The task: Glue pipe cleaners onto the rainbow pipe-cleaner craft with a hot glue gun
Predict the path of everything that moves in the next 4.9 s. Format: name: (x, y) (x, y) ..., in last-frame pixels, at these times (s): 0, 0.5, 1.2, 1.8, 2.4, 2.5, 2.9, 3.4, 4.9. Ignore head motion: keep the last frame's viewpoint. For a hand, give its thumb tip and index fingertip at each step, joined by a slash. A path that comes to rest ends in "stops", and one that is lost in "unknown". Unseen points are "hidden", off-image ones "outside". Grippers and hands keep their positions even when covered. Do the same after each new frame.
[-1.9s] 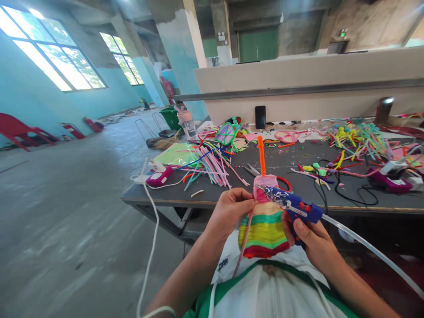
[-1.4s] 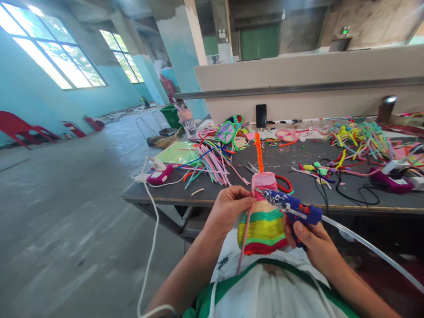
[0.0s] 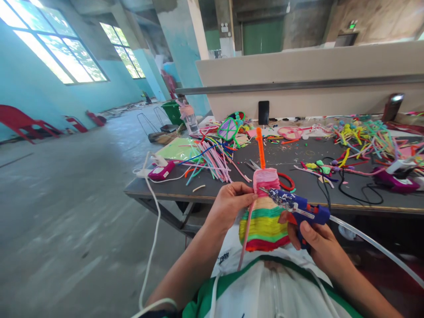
left hand: (259, 197)/(253, 197) (260, 197)/(255, 196) (259, 197)/(254, 195) (261, 198)/(255, 197) (263, 200)/(257, 198) (264, 200)/(257, 198) stops
right hand: (301, 222)/(287, 221) (301, 221)/(289, 225) (297, 222)/(290, 229) (298, 222)/(290, 230) (301, 222)/(290, 221) (301, 221)/(290, 221) (302, 220)/(292, 223) (301, 221)/(296, 234) (296, 218)/(291, 223)

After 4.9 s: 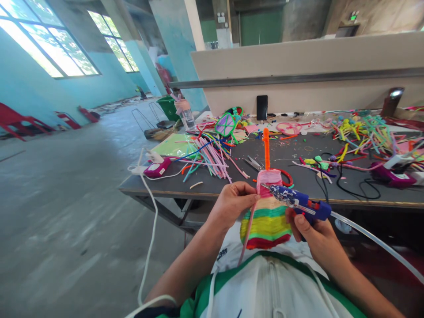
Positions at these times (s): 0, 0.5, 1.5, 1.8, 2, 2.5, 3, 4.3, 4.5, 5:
rainbow pipe-cleaner craft: (267, 214) (267, 213) (265, 193) (269, 188) (272, 188) stops
blue hot glue gun: (303, 204) (302, 205) (315, 211) (338, 217) (338, 215) (332, 213) (327, 213) (318, 215) (322, 213) (340, 210)
pink pipe cleaner: (248, 230) (248, 229) (238, 240) hidden hidden hidden hidden hidden hidden hidden
left hand: (264, 199)/(258, 197) (262, 196)/(257, 195) (258, 196)/(257, 200) (256, 195)/(259, 203) (259, 196)/(262, 204) stops
right hand: (295, 214)/(290, 219) (292, 214)/(297, 231) (303, 221)/(300, 220) (325, 230)/(323, 222) (326, 228)/(324, 219) (322, 227)/(321, 217) (318, 226)/(319, 219) (309, 227)/(313, 224) (314, 225)/(316, 220) (327, 222)/(324, 213)

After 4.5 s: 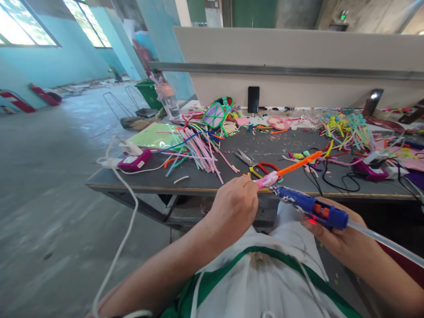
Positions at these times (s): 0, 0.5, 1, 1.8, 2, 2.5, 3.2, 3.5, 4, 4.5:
rainbow pipe-cleaner craft: (264, 182) (265, 183) (260, 180) (249, 200) (250, 200) (253, 194) (240, 189) (234, 195) (235, 199) (234, 199)
blue hot glue gun: (311, 208) (329, 204) (344, 196) (291, 196) (308, 195) (323, 167) (290, 149) (286, 154) (279, 162) (278, 165)
pink pipe cleaner: hidden hidden hidden (230, 221) (229, 221) (235, 216) (223, 211) (219, 216) (217, 220) (218, 220)
left hand: (253, 190)/(254, 200) (253, 191)/(253, 199) (248, 188)/(250, 195) (249, 185)/(242, 185) (246, 183)/(240, 181) (249, 175)/(243, 173) (233, 174)/(230, 171) (226, 178)/(223, 176) (227, 182)/(222, 181) (226, 182)/(222, 180)
right hand: (304, 219)/(305, 214) (317, 216)/(313, 207) (325, 210)/(319, 208) (281, 207)/(276, 210) (290, 206)/(285, 203) (296, 177)/(303, 168) (286, 150)/(285, 154) (280, 154)/(278, 158) (278, 164)/(280, 167) (280, 162)/(284, 164)

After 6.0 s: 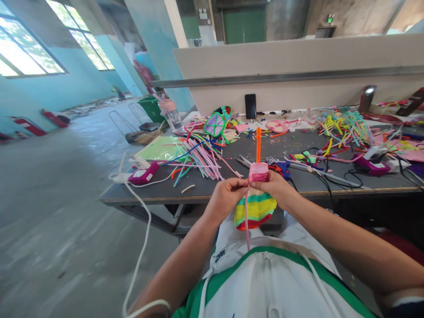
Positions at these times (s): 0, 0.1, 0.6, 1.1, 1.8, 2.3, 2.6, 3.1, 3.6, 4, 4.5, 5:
rainbow pipe-cleaner craft: (256, 199) (256, 199) (256, 200) (260, 194) (265, 194) (266, 197) (266, 199) (266, 200) (266, 202) (267, 200) (266, 204) (266, 205)
pink pipe cleaner: (246, 218) (246, 218) (245, 219) (248, 218) (254, 185) (255, 186) (255, 187) (256, 187) (256, 189) (256, 189) (258, 193) (216, 245)
left hand: (252, 189)/(254, 185) (252, 188)/(253, 185) (252, 190)/(252, 187) (254, 191)/(253, 182) (247, 196)/(256, 185) (243, 195)/(256, 187) (243, 197)/(256, 189) (243, 199)/(259, 190) (249, 194)/(258, 192) (251, 194)/(255, 193) (253, 195)/(257, 196) (255, 198)/(254, 198)
right hand: (248, 185)/(253, 182) (248, 185)/(253, 181) (247, 188)/(254, 185) (253, 181)/(258, 179) (258, 179)/(264, 178) (259, 182)/(262, 179) (260, 183)/(262, 180) (260, 186)/(261, 181) (259, 187)/(261, 181) (260, 185)/(263, 183) (261, 189)/(262, 183) (261, 192)/(262, 187)

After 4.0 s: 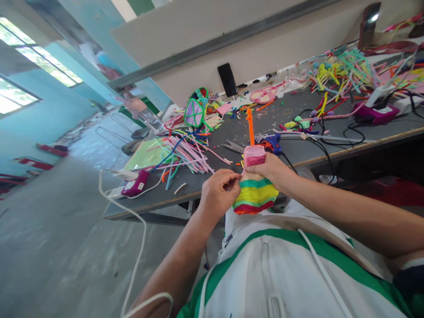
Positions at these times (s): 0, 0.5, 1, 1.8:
pink pipe cleaner: (242, 175) (244, 178) (207, 243) (207, 242)
left hand: (236, 181)/(242, 179) (239, 182)/(245, 182) (243, 185)/(243, 184) (246, 187)/(244, 188)
right hand: (245, 170)/(248, 166) (246, 174)/(248, 166) (246, 177)/(248, 171) (245, 180)/(247, 175)

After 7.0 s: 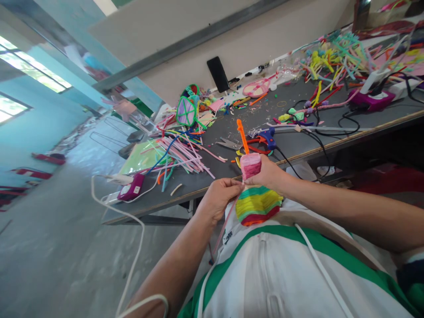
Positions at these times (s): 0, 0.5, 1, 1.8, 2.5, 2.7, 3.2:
rainbow pipe-cleaner craft: (256, 193) (256, 194) (255, 194) (241, 188) (239, 187) (240, 186) (243, 192)
blue hot glue gun: (267, 136) (267, 136) (267, 136) (267, 136) (275, 112) (303, 119) (298, 147)
pink pipe cleaner: (225, 223) (224, 224) (221, 224) (212, 221) (208, 223) (207, 225) (206, 230)
left hand: (249, 188)/(245, 188) (248, 189)/(245, 188) (247, 188)/(243, 188) (232, 183)/(228, 183) (229, 182)/(224, 182) (227, 182)/(223, 182) (226, 188)/(223, 187)

